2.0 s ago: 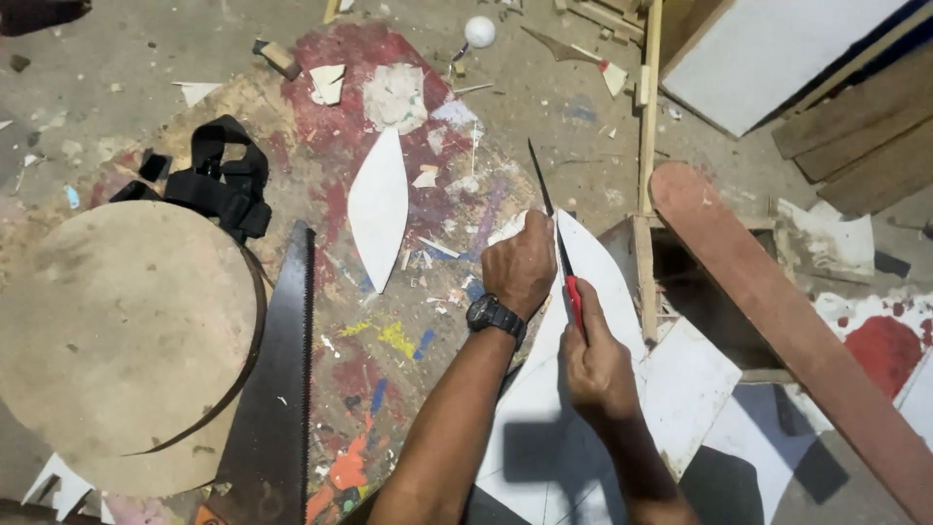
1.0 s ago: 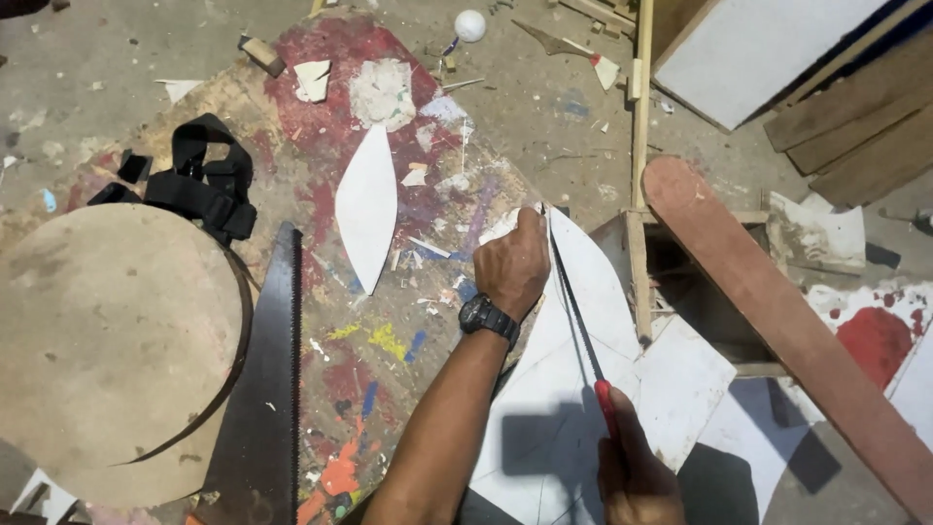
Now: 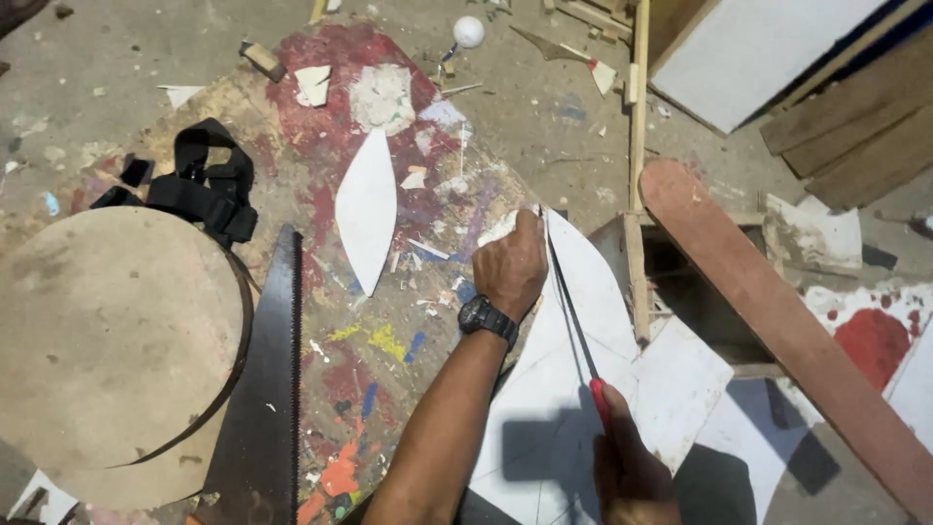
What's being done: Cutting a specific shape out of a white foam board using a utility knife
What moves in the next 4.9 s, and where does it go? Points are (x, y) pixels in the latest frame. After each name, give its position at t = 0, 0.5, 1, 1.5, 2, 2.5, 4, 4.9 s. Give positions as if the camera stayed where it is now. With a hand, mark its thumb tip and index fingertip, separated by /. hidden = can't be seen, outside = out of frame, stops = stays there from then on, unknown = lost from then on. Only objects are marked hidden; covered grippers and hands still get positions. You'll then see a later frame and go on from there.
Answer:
red-handled narrow saw knife: (589, 360) (551, 266) (585, 354) (553, 267) (588, 359) (551, 263) (557, 262) (578, 289)
left hand: (539, 225)/(528, 230) (538, 224)/(526, 230) (539, 224)/(528, 230) (537, 225)/(527, 230) (539, 224)/(528, 230) (537, 224)/(527, 229) (545, 229)/(537, 222) (557, 210)/(545, 213)
right hand: (602, 440)/(599, 386) (559, 327)/(567, 277) (593, 414)/(595, 370) (564, 333)/(570, 283) (602, 436)/(600, 380) (563, 329)/(566, 280) (562, 330)/(575, 283) (586, 349)/(592, 301)

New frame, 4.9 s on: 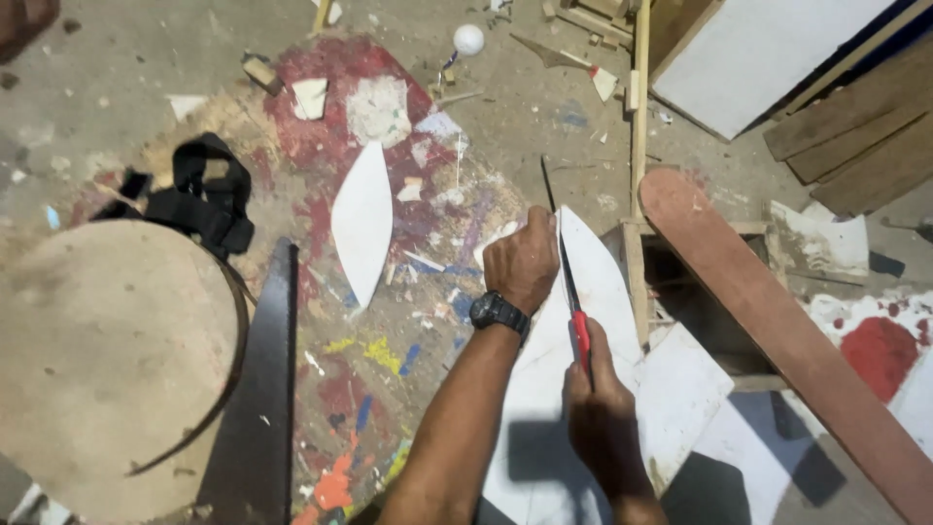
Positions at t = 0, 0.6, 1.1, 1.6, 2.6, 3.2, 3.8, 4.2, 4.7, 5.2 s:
red-handled narrow saw knife: (574, 296) (578, 306) (571, 271) (576, 297) (575, 283) (581, 313) (568, 277) (579, 290) (591, 348) (571, 274)
right hand: (583, 358)/(589, 308) (586, 366)/(590, 320) (575, 333)/(589, 286) (587, 360)/(592, 315) (580, 360)/(590, 309) (592, 381)/(594, 340) (573, 347)/(582, 299) (588, 360)/(594, 314) (598, 424)/(613, 374) (572, 335)/(581, 289)

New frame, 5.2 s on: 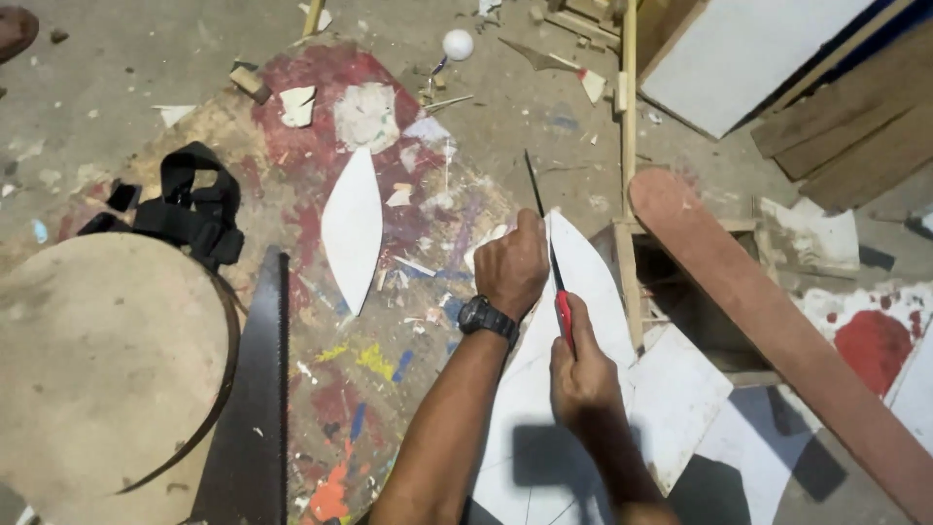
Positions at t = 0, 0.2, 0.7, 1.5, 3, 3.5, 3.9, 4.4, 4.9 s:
red-handled narrow saw knife: (558, 279) (567, 314) (567, 308) (555, 273) (559, 274) (587, 342) (559, 278) (590, 354) (561, 277)
right hand: (561, 339)/(568, 293) (578, 371)/(579, 329) (578, 377)/(583, 332) (564, 334)/(573, 291) (568, 331)/(579, 290) (603, 415)/(603, 368) (566, 340)/(577, 296) (608, 424)/(605, 374) (566, 336)/(576, 291)

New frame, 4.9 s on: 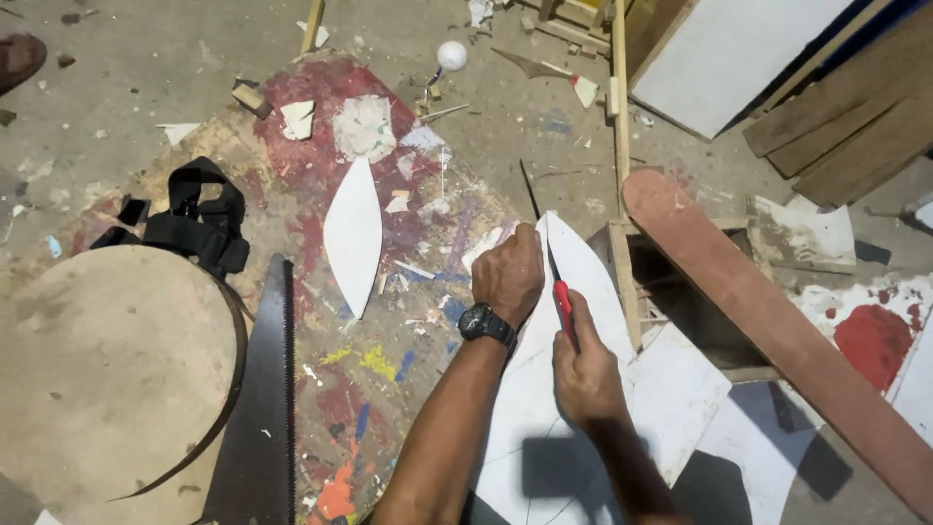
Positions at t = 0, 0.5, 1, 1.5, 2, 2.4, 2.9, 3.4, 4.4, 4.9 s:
red-handled narrow saw knife: (557, 277) (590, 352) (556, 282) (558, 275) (560, 277) (567, 276) (590, 358) (568, 296) (557, 284) (555, 263)
right hand: (563, 334)/(572, 290) (606, 434)/(605, 381) (566, 336)/(577, 293) (563, 336)/(575, 292) (568, 332)/(577, 291) (573, 340)/(580, 295) (605, 430)/(600, 381) (579, 363)/(585, 314) (567, 350)/(575, 302) (565, 334)/(578, 291)

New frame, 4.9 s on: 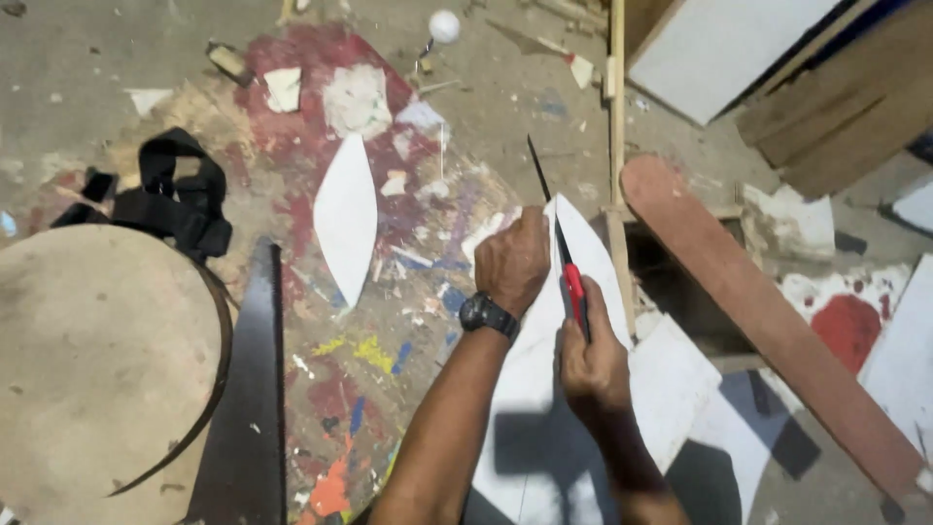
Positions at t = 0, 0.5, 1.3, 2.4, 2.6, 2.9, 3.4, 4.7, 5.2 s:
red-handled narrow saw knife: (569, 260) (601, 362) (577, 286) (578, 275) (581, 282) (588, 304) (578, 284) (569, 287) (593, 316)
right hand: (577, 332)/(590, 289) (616, 438)/(621, 386) (580, 351)/(588, 304) (585, 340)/(594, 294) (588, 353)/(598, 304) (596, 376)/(603, 335) (584, 346)/(591, 298) (580, 347)/(591, 302) (600, 389)/(611, 350)

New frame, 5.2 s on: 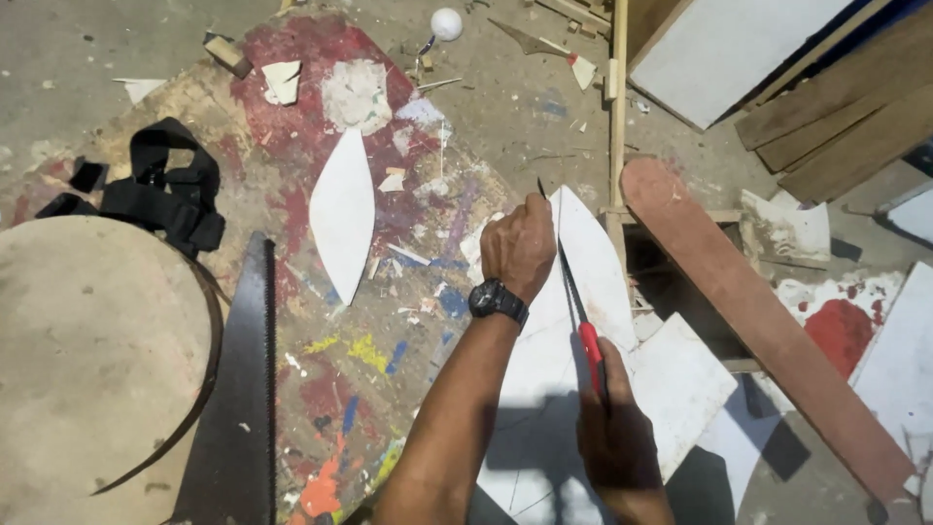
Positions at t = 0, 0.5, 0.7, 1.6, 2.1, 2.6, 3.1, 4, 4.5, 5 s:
red-handled narrow saw knife: (583, 314) (562, 286) (567, 294) (564, 280) (578, 307) (584, 320) (573, 303) (571, 295) (596, 338) (575, 286)
left hand: (534, 210)/(537, 223) (530, 215)/(534, 226) (538, 209)/(534, 225) (541, 235)/(503, 221) (545, 238)/(514, 227) (542, 241)/(515, 228) (539, 241)/(512, 226) (541, 242)/(513, 225) (544, 242)/(518, 226) (545, 244)/(521, 228)
right hand: (590, 388)/(602, 348) (575, 358)/(580, 306) (574, 351)/(583, 302) (570, 343)/(581, 294) (586, 374)/(594, 326) (592, 391)/(596, 340) (579, 373)/(589, 320) (575, 348)/(587, 302) (613, 412)/(614, 364) (579, 345)/(587, 294)

